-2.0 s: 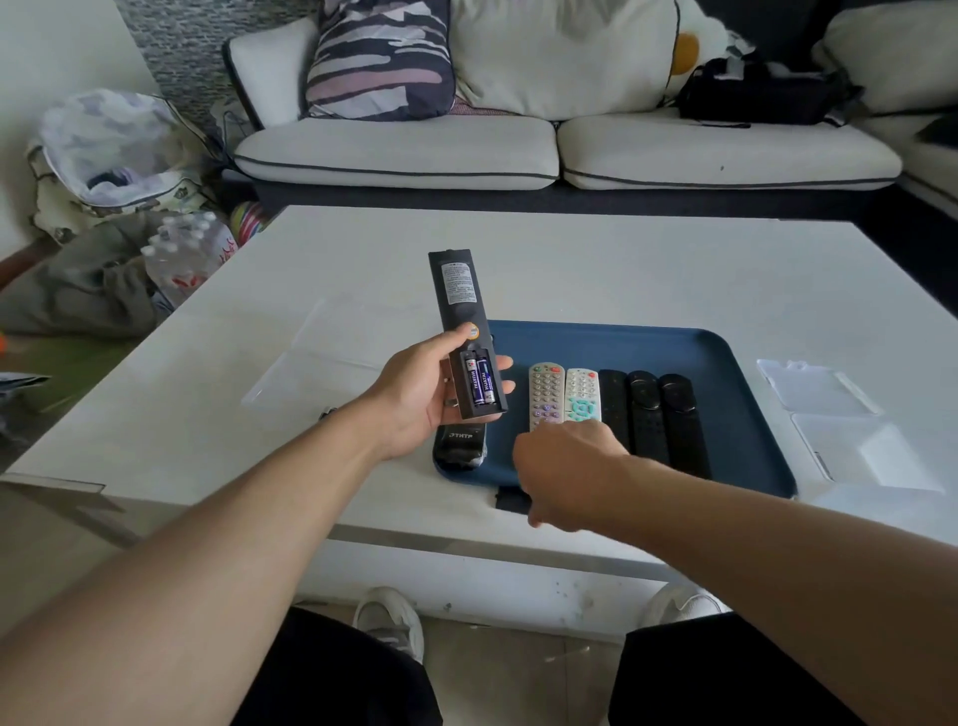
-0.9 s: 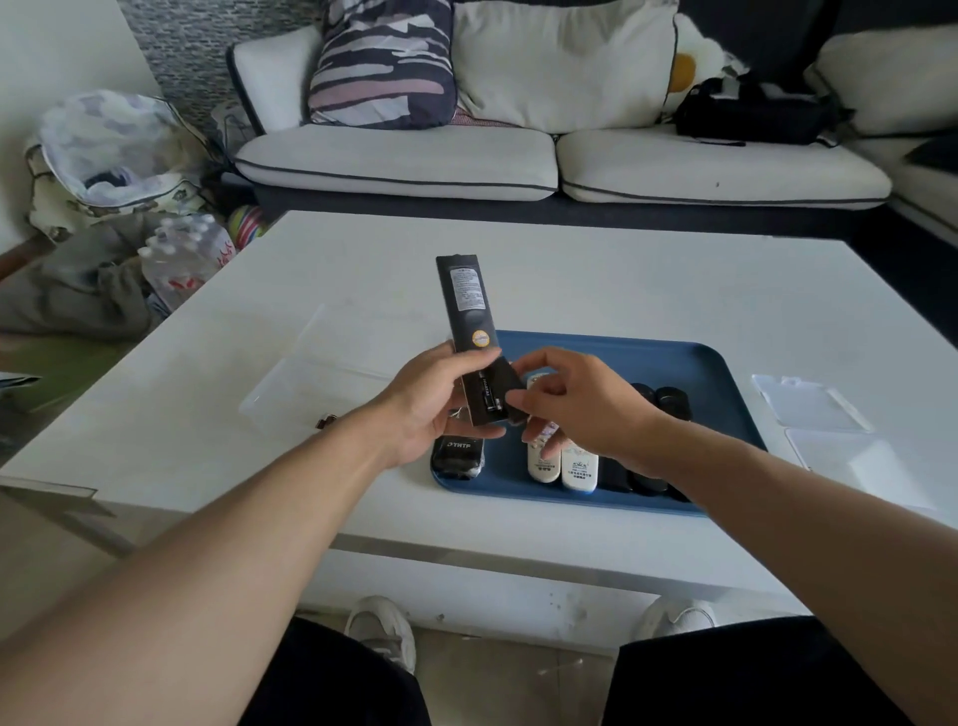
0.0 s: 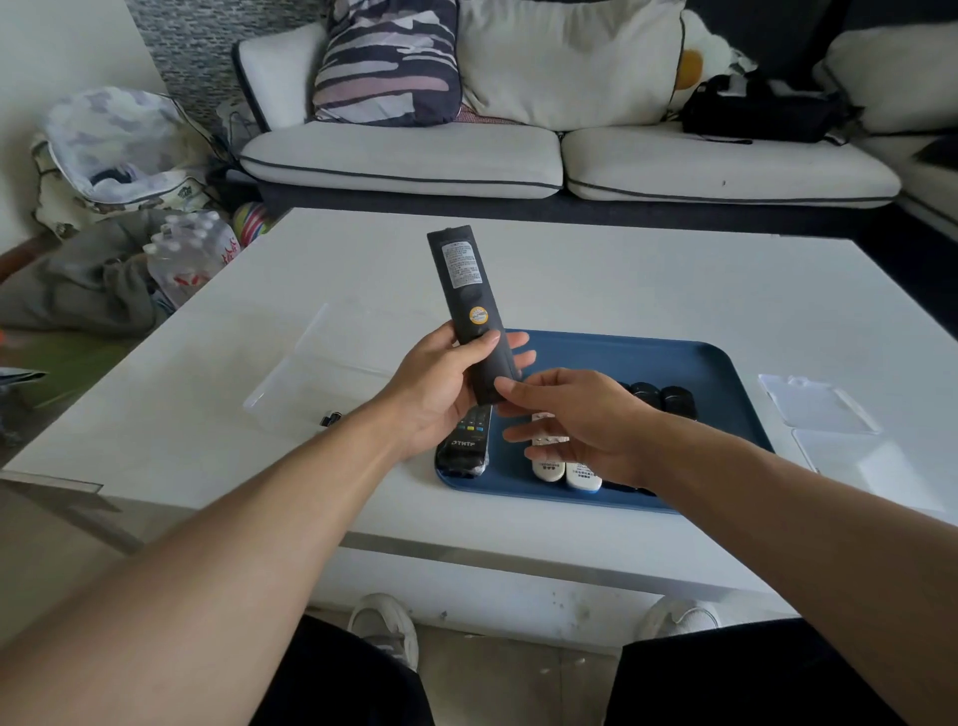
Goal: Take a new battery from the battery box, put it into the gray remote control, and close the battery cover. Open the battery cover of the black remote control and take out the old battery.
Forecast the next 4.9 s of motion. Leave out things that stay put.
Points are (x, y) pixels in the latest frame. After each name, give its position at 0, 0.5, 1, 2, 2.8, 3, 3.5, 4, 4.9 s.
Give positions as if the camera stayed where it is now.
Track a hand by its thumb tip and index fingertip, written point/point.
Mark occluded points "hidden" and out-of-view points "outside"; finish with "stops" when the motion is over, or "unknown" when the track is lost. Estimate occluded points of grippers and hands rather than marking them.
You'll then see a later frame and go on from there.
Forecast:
rectangular remote with white face and black back: (474, 314) (474, 310) (490, 318) (494, 404) (504, 426) stops
plain black battery cover: (493, 371) (488, 365) (531, 313) hidden hidden hidden hidden hidden hidden
rounded remote with gray face and black back: (548, 436) (548, 436) (548, 436) (548, 436) (542, 394) (540, 392) (531, 382) (497, 333) (501, 350)
black battery cover with white label: hidden hidden hidden hidden hidden hidden hidden (525, 347) (509, 379)
left hand: (498, 339)/(507, 328) (499, 332)/(506, 326) (485, 319)/(503, 344) (472, 424)/(475, 394) (512, 461)/(505, 402) (507, 456)/(505, 403) (514, 460)/(500, 405) (505, 338)/(508, 353) (489, 338)/(511, 338)
right hand: (496, 383)/(505, 395) (482, 379)/(494, 400) (531, 325)/(553, 318) (516, 450)/(514, 452) (548, 472)/(536, 424) (544, 472)/(532, 424) (566, 401)/(542, 389) (529, 347)/(549, 349) (507, 367)/(511, 335)

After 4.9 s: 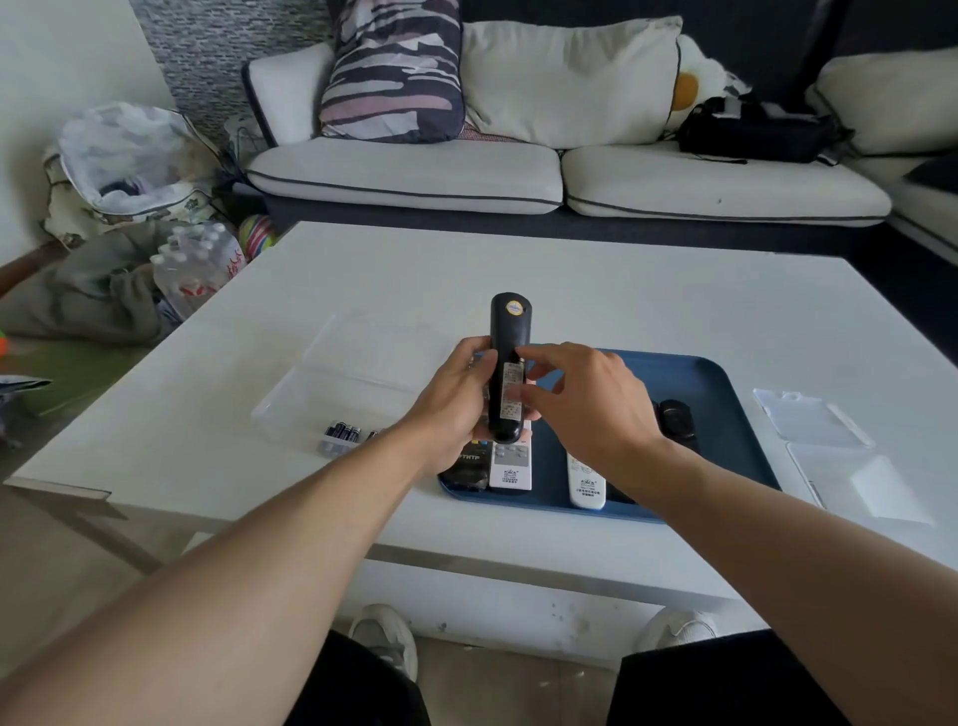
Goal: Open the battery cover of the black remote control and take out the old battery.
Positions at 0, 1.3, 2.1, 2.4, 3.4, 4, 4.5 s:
rounded remote with gray face and black back: (509, 367) (492, 378) (510, 366) (507, 368) (514, 368) (508, 381) (497, 382)
black battery cover with white label: (512, 392) (523, 525) (532, 515) stops
dark purple battery: hidden (497, 391) (506, 383) (505, 381) (554, 388) hidden hidden
dark purple battery: hidden (485, 391) (497, 381) (496, 381) (502, 390) (492, 411) (511, 406)
left hand: (493, 352)/(513, 352) (480, 372)/(498, 362) (495, 354)/(521, 337) (491, 356)/(517, 334) (507, 348)/(529, 366) (507, 366)/(529, 383) (492, 368)/(508, 383)
right hand: (510, 380)/(514, 349) (515, 525)/(562, 506) (506, 386)/(504, 354) (498, 388)/(501, 355) (541, 373)/(522, 367) (502, 406)/(492, 402) (503, 415)/(481, 401)

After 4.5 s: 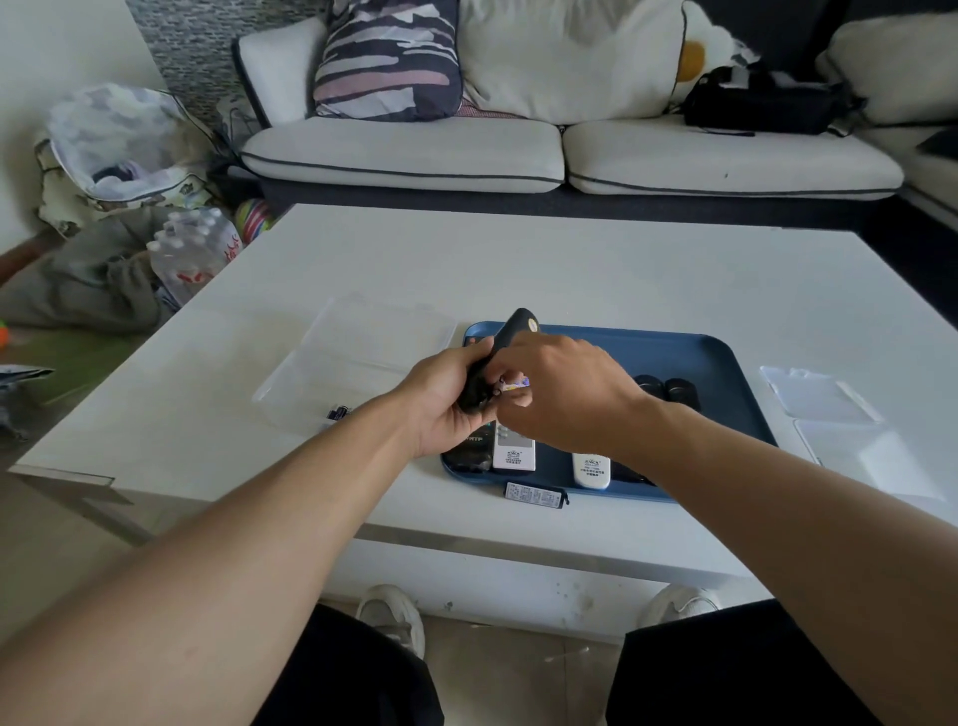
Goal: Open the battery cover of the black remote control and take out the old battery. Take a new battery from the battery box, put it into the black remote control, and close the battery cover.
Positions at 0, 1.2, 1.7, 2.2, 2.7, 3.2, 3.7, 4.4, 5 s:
rounded remote with gray face and black back: (498, 358) (586, 356) (584, 352) (584, 353) (566, 366) (549, 386) (552, 415) (548, 385) (548, 385)
dark purple battery: hidden (896, 420) (837, 475) stops
dark purple battery: (513, 385) (901, 425) hidden hidden hidden (872, 470) stops
large clear plastic battery box: (355, 370) (355, 370) (355, 370) (355, 370) (355, 370) (355, 370) (355, 370) (369, 371) (373, 358)
left hand: (493, 348)/(511, 363) (594, 341)/(620, 362) (592, 338)/(615, 355) (584, 343)/(612, 354) (565, 357)/(580, 358) (543, 386)/(569, 383) (390, 324)/(382, 300) (283, 369)/(289, 352) (285, 356)/(297, 332)
right hand: (505, 395)/(483, 381) (839, 398)/(813, 388) (850, 459)/(833, 452) (869, 461)/(860, 464) (616, 408)/(621, 387) (545, 429)/(555, 415) (551, 469)/(557, 444) (405, 391)/(387, 382) (369, 385)/(352, 392)

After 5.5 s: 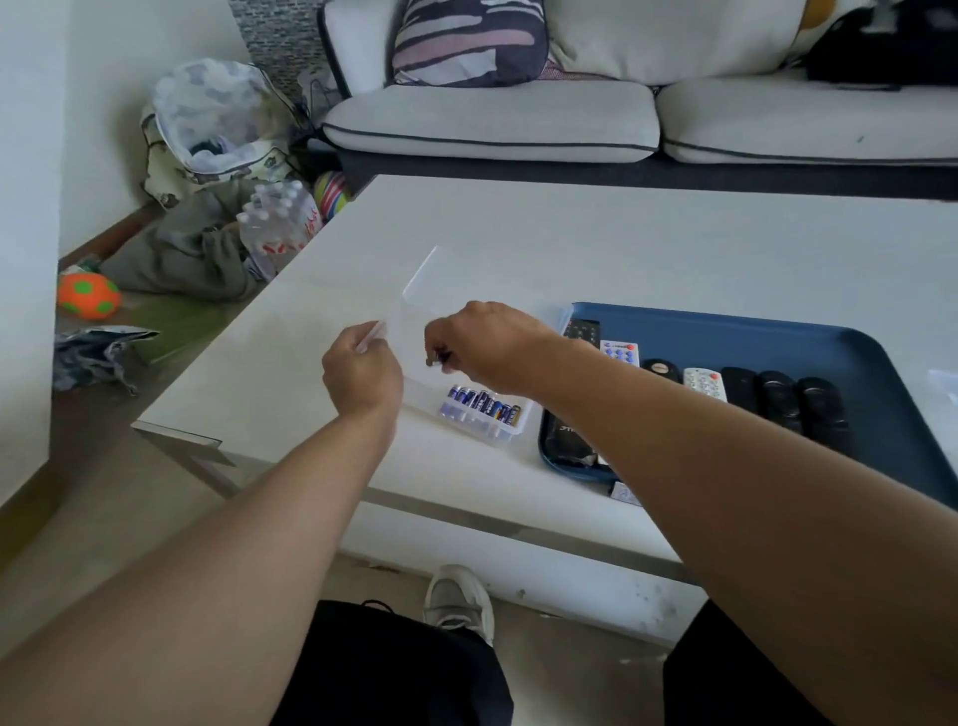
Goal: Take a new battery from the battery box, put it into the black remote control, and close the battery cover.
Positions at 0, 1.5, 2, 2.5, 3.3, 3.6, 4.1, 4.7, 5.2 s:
rounded remote with gray face and black back: (660, 371) (663, 409) (680, 382) (631, 325) (622, 336) (631, 340) (667, 345) (677, 349) (655, 341)
dark purple battery: (443, 356) hidden (712, 405) (731, 357) (709, 386) (699, 379) (675, 361) (679, 376) (658, 369)
dark purple battery: (448, 361) hidden hidden (741, 365) (725, 396) (756, 398) (753, 350) (762, 344) (755, 341)
left hand: (374, 337)/(380, 324) (661, 374)/(671, 378) (640, 353)/(651, 355) (643, 315)/(660, 343) (644, 328)/(658, 357) (649, 329)/(668, 359) (675, 316)/(718, 368) (694, 330)/(728, 375) (668, 340)/(695, 361)
right hand: (453, 353)/(436, 352) (657, 481)/(678, 448) (679, 422)/(695, 407) (679, 357)/(670, 373) (710, 360)/(688, 374) (698, 354)/(689, 367) (692, 342)/(691, 332) (690, 356)/(700, 337) (745, 352)/(729, 336)

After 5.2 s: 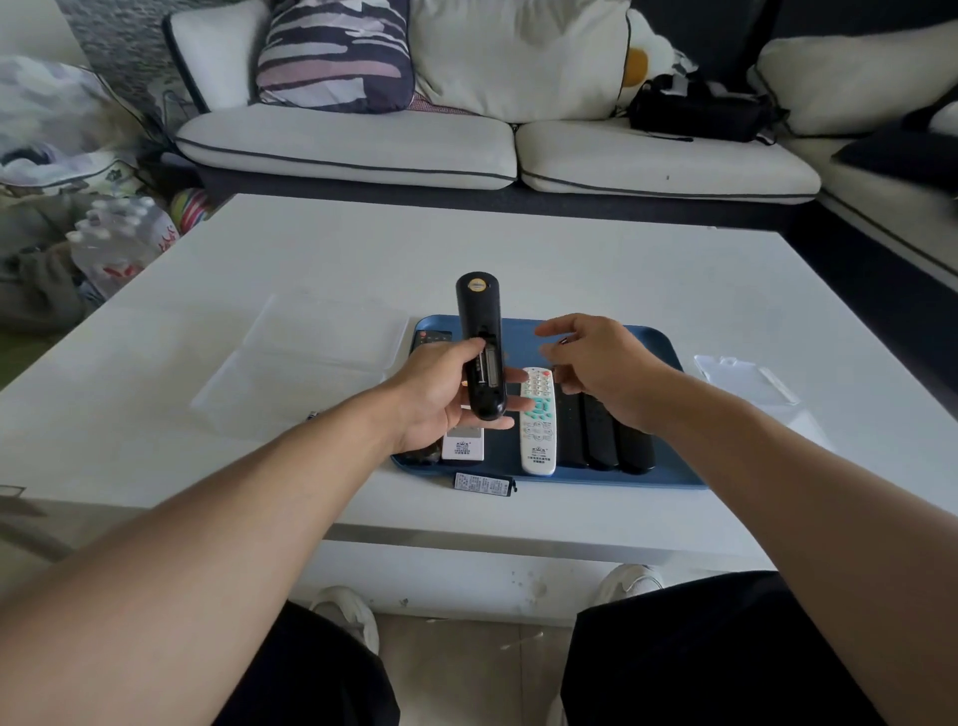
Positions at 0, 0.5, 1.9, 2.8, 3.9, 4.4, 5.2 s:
rounded remote with gray face and black back: (482, 346) (475, 341) (464, 336) (465, 328) (481, 344) (494, 345) (447, 342)
dark purple battery: (477, 368) (476, 364) (469, 361) (475, 350) (485, 367) (494, 367) (456, 369)
dark purple battery: (543, 339) (538, 337) (528, 340) (504, 342) (497, 367) (506, 366) (467, 366)
left hand: (483, 343)/(508, 360) (480, 345)/(496, 344) (473, 346)/(483, 340) (482, 364)/(486, 344) (494, 358)/(506, 348) (495, 334)/(517, 352) (459, 353)/(467, 346)
right hand: (546, 350)/(536, 338) (534, 339)/(531, 325) (506, 356)/(526, 349) (515, 347)/(506, 338) (487, 389)/(519, 368) (495, 394)/(530, 373) (478, 492)/(491, 455)

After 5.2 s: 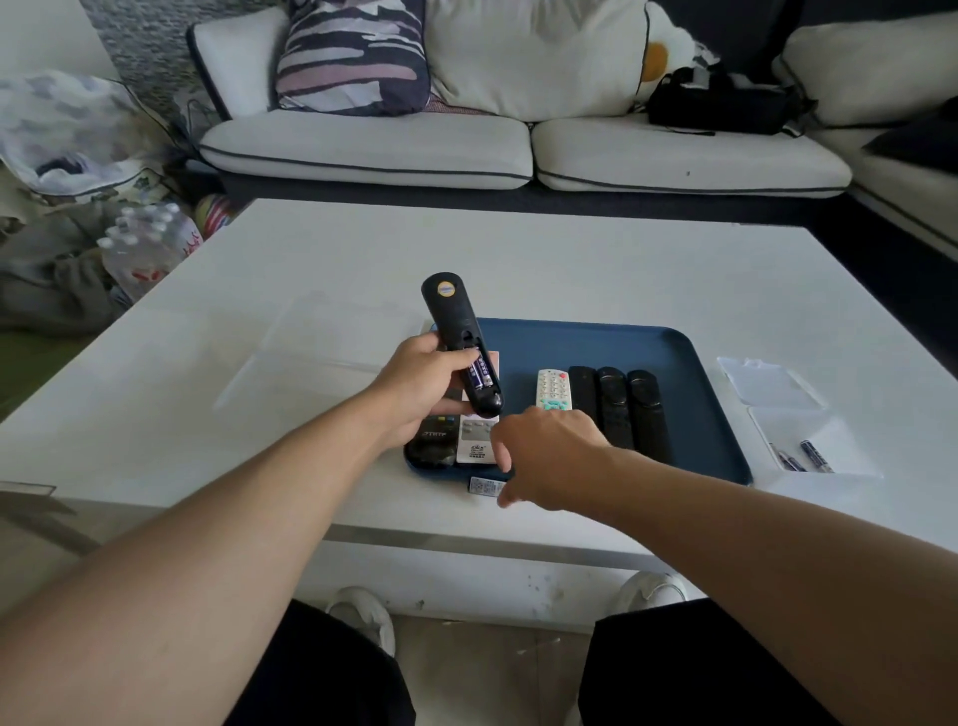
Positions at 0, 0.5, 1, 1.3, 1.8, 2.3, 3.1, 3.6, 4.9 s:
rounded remote with gray face and black back: (461, 344) (442, 348) (484, 363) (497, 367) (502, 371) (506, 367) (482, 364) (518, 352) (513, 409)
black battery cover with white label: (493, 488) (480, 436) (516, 367) (511, 380) (505, 387) (506, 393) hidden hidden hidden
dark purple battery: (470, 371) (439, 367) (477, 384) (491, 380) hidden hidden hidden hidden hidden
dark purple battery: (481, 368) (450, 367) (486, 385) hidden hidden hidden hidden hidden hidden
left hand: (473, 355)/(481, 348) (436, 322)/(459, 346) (477, 340)/(504, 370) (486, 345)/(518, 376) (495, 347)/(523, 376) (510, 345)/(536, 374) (488, 355)/(501, 361) (475, 359)/(485, 356) (494, 470)/(474, 378)
right hand: (493, 496)/(505, 459) (488, 442)/(486, 438) (502, 370)/(511, 363) (497, 384)/(519, 348) (500, 384)/(503, 351) (498, 395)/(558, 360) (484, 424)/(508, 383) (505, 362)/(499, 337) (506, 459)/(490, 424)

